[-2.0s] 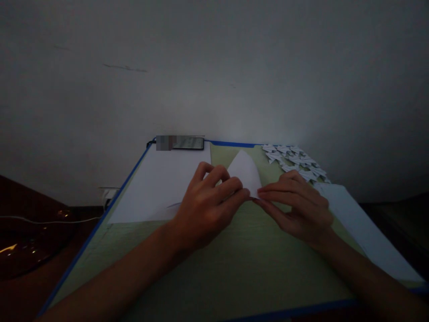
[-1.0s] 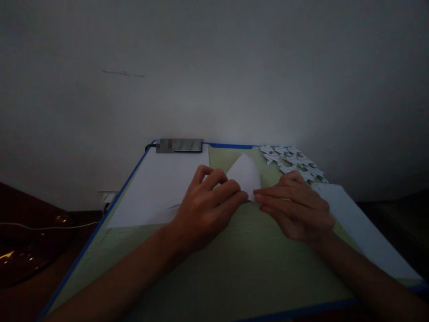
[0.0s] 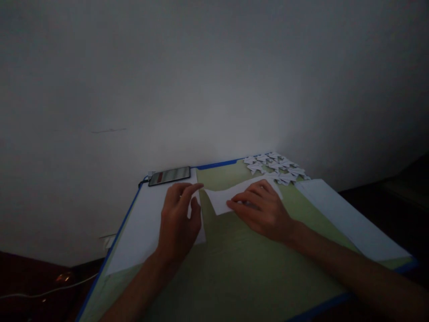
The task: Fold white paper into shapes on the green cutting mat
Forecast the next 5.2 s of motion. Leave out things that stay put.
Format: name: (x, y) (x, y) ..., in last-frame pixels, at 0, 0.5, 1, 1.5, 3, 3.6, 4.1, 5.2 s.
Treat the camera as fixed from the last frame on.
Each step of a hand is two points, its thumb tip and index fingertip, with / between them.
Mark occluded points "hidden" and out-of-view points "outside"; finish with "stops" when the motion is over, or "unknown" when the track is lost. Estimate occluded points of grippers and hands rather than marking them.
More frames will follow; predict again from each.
folded white paper sheet: (235, 195) (226, 206) (223, 210) (222, 209) (229, 210) stops
left hand: (195, 198)/(203, 187) (208, 209)/(208, 202) (209, 212)/(209, 204) (214, 213)/(215, 207) (218, 239)/(238, 230) (190, 256)/(216, 235) (193, 251)/(216, 234) (196, 249)/(213, 236)
right hand: (236, 208)/(228, 206) (219, 238)/(217, 227) (233, 219)/(225, 206) (232, 222)/(225, 207) (255, 218)/(240, 202) (252, 217)/(236, 210) (229, 238)/(228, 238) (285, 203)/(273, 201)

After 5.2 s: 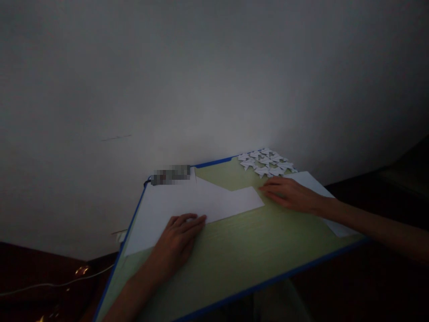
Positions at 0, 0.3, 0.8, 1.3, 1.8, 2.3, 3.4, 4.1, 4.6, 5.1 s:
folded white paper sheet: (221, 202) (218, 203) (219, 195) (215, 164) (217, 188) (217, 190) (212, 198) (224, 224) (227, 226) (230, 226)
left hand: (193, 234)/(208, 223) (196, 222)/(204, 216) (222, 216)/(226, 211) (196, 179)/(199, 177) (200, 191)/(201, 183) (200, 198)/(204, 194) (195, 183)/(202, 188) (214, 201)/(216, 203) (211, 208)/(214, 208) (213, 205)/(212, 207)
right hand: (267, 194)/(258, 193) (229, 205)/(223, 185) (223, 184)/(229, 187) (251, 157)/(235, 154) (222, 186)/(220, 186) (220, 191)/(218, 192) (224, 188)/(217, 188) (218, 202)/(213, 200) (217, 206)/(216, 207) (219, 205)/(218, 205)

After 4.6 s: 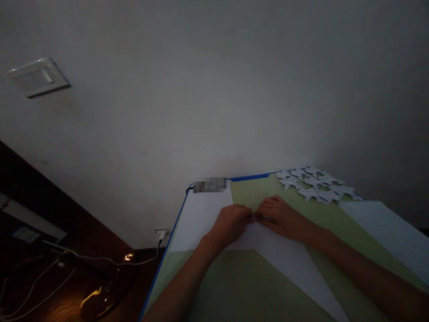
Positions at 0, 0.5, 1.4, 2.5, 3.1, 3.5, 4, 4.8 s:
folded white paper sheet: (268, 243) (272, 244) (266, 239) (269, 245) (260, 232) (261, 233) (264, 243) (275, 215)
left hand: (251, 220)/(253, 220) (252, 217)/(252, 219) (242, 213)/(244, 216) (250, 221)/(251, 223) (238, 211)/(239, 214) (239, 212)/(240, 214) (249, 218)/(248, 221) (225, 212)/(225, 212)
right hand: (257, 219)/(255, 219) (259, 218)/(258, 218) (265, 215)/(263, 216) (260, 220)/(258, 221) (274, 208)/(274, 213) (267, 203)/(261, 196) (255, 216)/(255, 217) (274, 197)/(270, 198)

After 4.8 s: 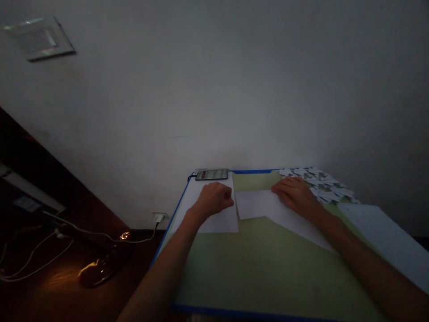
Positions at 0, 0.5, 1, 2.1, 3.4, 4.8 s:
folded white paper sheet: (275, 207) (270, 211) (274, 222) (268, 218) (254, 213) (257, 228)
left hand: (227, 200)/(227, 200) (242, 195)/(241, 196) (252, 201)/(247, 203) (242, 198)/(241, 199) (229, 190)/(228, 194) (250, 205)/(252, 205)
right hand: (277, 190)/(272, 192) (270, 194)/(267, 194) (258, 202)/(258, 203) (264, 198)/(262, 200) (274, 197)/(273, 200) (258, 204)/(257, 205)

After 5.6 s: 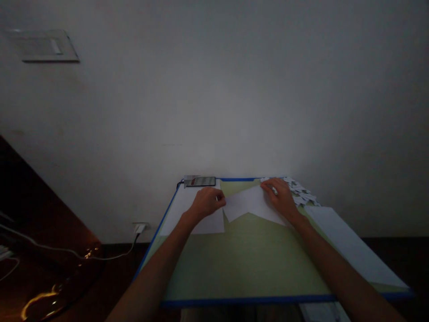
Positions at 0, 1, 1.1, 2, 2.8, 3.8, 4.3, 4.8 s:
folded white paper sheet: (255, 202) (237, 196) (239, 199) (239, 196) (240, 201) (247, 215) (236, 199) (237, 212)
left hand: (222, 200)/(223, 202) (217, 184)/(215, 174) (217, 185)/(212, 175) (218, 186)/(212, 185) (227, 186)/(225, 186) (231, 193)/(232, 193) (214, 183)/(215, 183) (226, 197)/(227, 198)
right hand: (263, 186)/(261, 187) (252, 182)/(248, 180) (250, 184)/(246, 182) (253, 183)/(251, 178) (243, 188)/(240, 182) (237, 195)/(235, 195) (252, 186)/(250, 187) (241, 190)/(239, 188)

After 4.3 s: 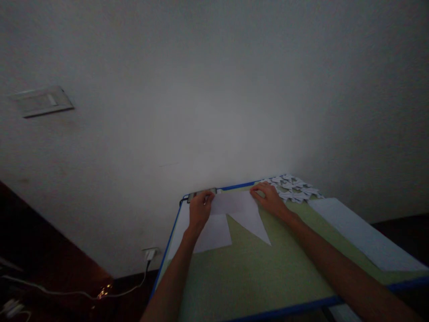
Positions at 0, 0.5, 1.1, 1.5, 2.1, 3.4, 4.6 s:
folded white paper sheet: (238, 207) (241, 221) (248, 210) (241, 223) (238, 228) (245, 223) (249, 211)
left hand: (214, 196)/(214, 196) (228, 208)/(229, 208) (226, 206)/(225, 210) (230, 209)/(230, 209) (231, 216)/(230, 215) (232, 214)/(233, 218) (241, 219)/(235, 200)
right hand: (252, 192)/(250, 193) (241, 198)/(239, 196) (252, 187)/(249, 185) (240, 197)/(237, 193) (240, 200)/(236, 196) (244, 195)/(243, 191) (257, 187)/(254, 184)

